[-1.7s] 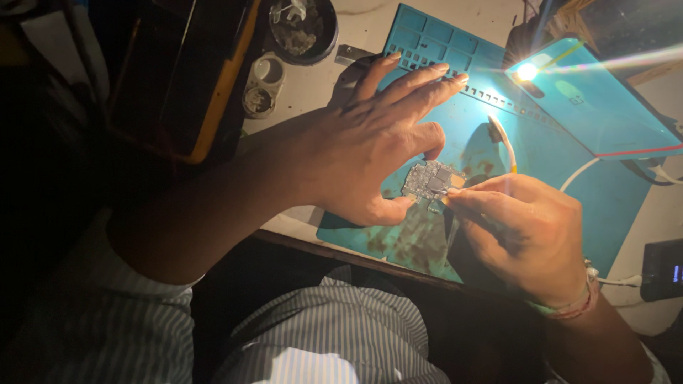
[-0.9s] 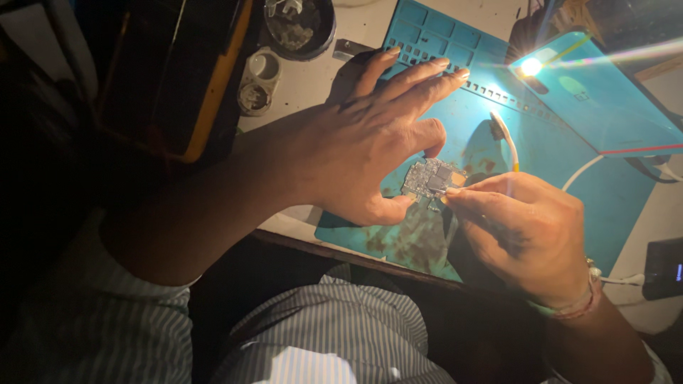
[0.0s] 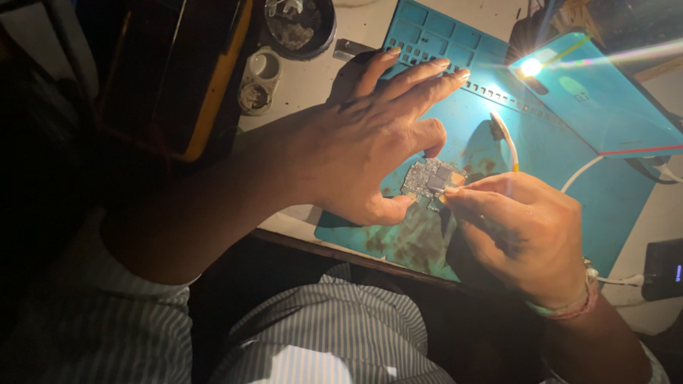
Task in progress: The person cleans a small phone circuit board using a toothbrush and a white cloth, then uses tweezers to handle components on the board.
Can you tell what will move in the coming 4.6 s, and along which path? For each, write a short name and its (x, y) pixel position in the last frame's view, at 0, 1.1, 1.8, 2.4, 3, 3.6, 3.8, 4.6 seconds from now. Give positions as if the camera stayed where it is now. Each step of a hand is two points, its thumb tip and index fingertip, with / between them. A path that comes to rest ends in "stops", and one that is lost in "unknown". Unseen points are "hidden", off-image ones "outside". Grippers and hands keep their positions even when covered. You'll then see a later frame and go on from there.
metal tweezers: (452, 192) (461, 179) (457, 180) (474, 189) (433, 144) (425, 164) stops
small phone circuit board: (432, 181) (430, 185) (430, 184) (442, 192) (443, 181) stops
left hand: (400, 201)/(419, 156) (413, 205)/(439, 169) (421, 201)/(435, 174) (465, 239)/(497, 154) (425, 152)/(427, 135) (414, 169)/(400, 156) (413, 166)/(397, 157) (402, 162)/(390, 156)
right hand: (461, 212)/(450, 190) (466, 202)/(457, 180) (461, 203)/(457, 182) (519, 200)/(545, 194) (455, 200)/(472, 164) (444, 203)/(465, 163) stops

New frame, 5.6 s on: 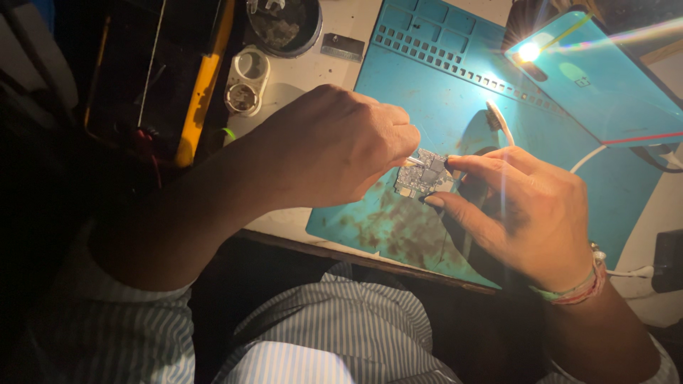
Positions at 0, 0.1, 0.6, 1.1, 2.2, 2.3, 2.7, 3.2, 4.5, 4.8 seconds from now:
white and yellow toothbrush: (511, 142) (511, 142) (511, 142) (511, 142) (511, 142) (511, 142) (511, 142) (511, 142) (498, 184) (480, 187)
right hand: (437, 199)/(455, 158) (437, 200)/(456, 159) (436, 200)/(455, 159) (436, 200)/(455, 159) (436, 200)/(455, 158) (435, 199)/(455, 158) (436, 200)/(455, 159) (436, 200)/(455, 159) (495, 196)/(484, 169) (495, 209)/(461, 181)

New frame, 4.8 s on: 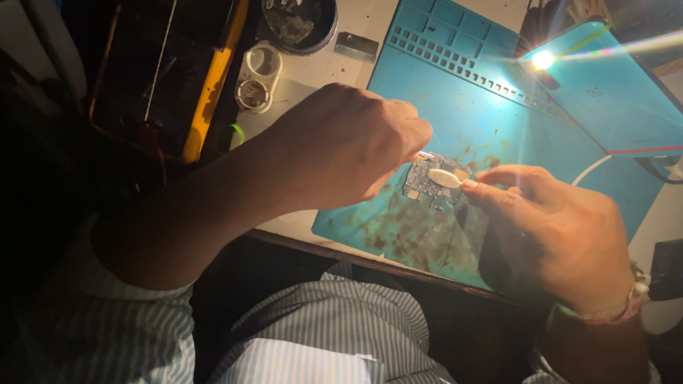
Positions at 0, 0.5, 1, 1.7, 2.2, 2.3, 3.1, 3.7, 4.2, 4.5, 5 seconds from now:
metal tweezers: (422, 155) (419, 156) (423, 154) (424, 162) (429, 163) (434, 166) (421, 159) (460, 174) (518, 213) (532, 230) (511, 196)
white and yellow toothbrush: (493, 192) (494, 194) (498, 195) (539, 161) (534, 152) (529, 155) stops
left hand: (385, 160)/(388, 150) (388, 164)/(390, 151) (392, 163)/(394, 151) (406, 167)/(393, 159) (408, 164)/(397, 158) (412, 168)/(405, 160) (386, 159)/(390, 151) (433, 194)/(456, 167) (440, 191)/(450, 181) (420, 205)/(431, 151) (415, 215)/(423, 166)
right hand: (505, 215)/(473, 185) (493, 230)/(467, 190) (495, 234)/(471, 191) (521, 160)/(538, 147) (499, 167)/(519, 148) (496, 168)/(516, 149) (491, 170)/(511, 151) (491, 201)/(486, 157) (504, 178)/(509, 162) (497, 209)/(488, 177) (475, 201)/(472, 179)

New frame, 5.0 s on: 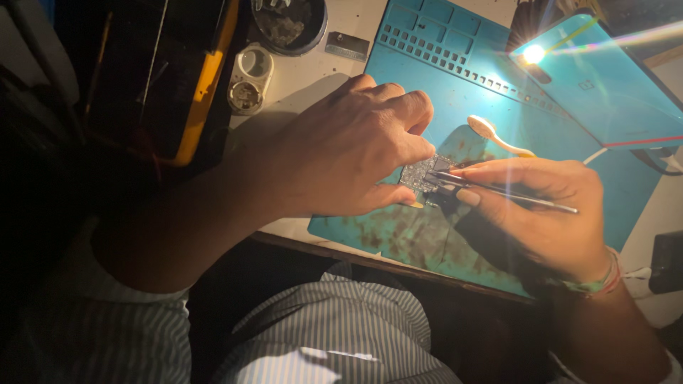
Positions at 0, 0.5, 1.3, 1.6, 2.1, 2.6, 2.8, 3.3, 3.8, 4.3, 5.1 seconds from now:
metal tweezers: (504, 193) (506, 188) (503, 195) (514, 188) (547, 176) (505, 185) stops
left hand: (408, 214)/(415, 165) (406, 214)/(413, 165) (406, 214)/(411, 167) (406, 213)/(407, 169) (412, 111)/(393, 101) (415, 212)/(421, 159) (415, 211)/(416, 155) (416, 212)/(415, 159) stops
right hand: (468, 199)/(464, 176) (471, 191)/(469, 173) (470, 193)/(470, 173) (491, 183)/(489, 169) (514, 169)/(517, 153) (470, 180)/(470, 168) (468, 181)/(470, 170) (468, 183)/(469, 167) (467, 185)/(470, 170) (467, 185)/(471, 168) (465, 181)/(470, 164)

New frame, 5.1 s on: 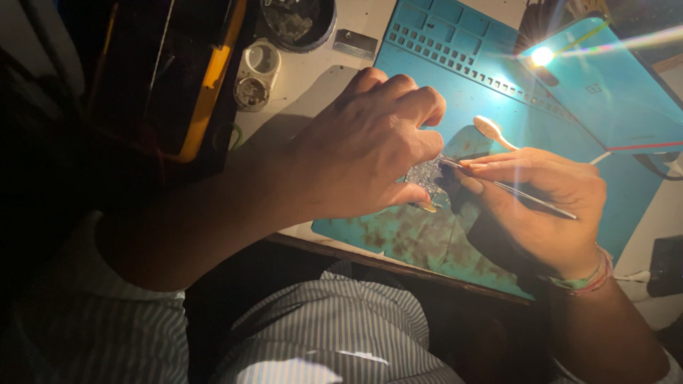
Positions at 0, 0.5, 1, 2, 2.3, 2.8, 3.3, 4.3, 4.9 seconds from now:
metal tweezers: (508, 189) (509, 190) (510, 191) (508, 205) (481, 197) (415, 133) (387, 138) (427, 156) (425, 157)
left hand: (419, 210)/(419, 160) (420, 210)/(419, 161) (422, 211)/(419, 161) (448, 186)/(485, 166) (455, 185)/(485, 167) (440, 155)/(448, 138) (404, 155)/(415, 134) (417, 171)/(418, 153) (409, 172)/(410, 157)
right hand: (472, 182)/(477, 165) (475, 188)/(479, 170) (473, 186)/(478, 169) (479, 205)/(499, 174) (494, 189)/(500, 166) (442, 214)/(468, 159) (443, 213)/(472, 156) stops

